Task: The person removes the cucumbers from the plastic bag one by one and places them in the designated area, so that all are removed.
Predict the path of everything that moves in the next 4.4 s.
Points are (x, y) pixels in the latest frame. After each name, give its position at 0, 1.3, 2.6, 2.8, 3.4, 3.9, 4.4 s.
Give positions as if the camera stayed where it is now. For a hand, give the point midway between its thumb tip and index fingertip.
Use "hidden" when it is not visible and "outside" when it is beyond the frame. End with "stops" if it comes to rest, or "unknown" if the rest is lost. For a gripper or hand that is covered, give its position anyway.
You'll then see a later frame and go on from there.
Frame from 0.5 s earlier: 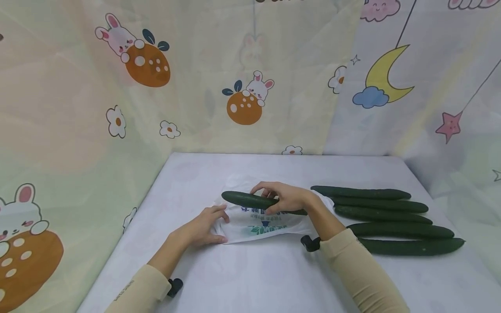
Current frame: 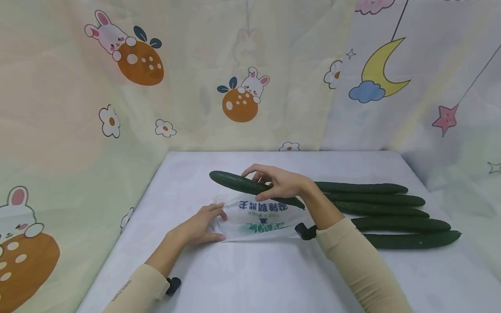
green cucumber: (258, 189) (267, 141) (336, 149) (336, 157) (338, 164) (344, 167) (350, 171)
right hand: (250, 190) (271, 144) (336, 153) (337, 159) (338, 166) (341, 167) (342, 172)

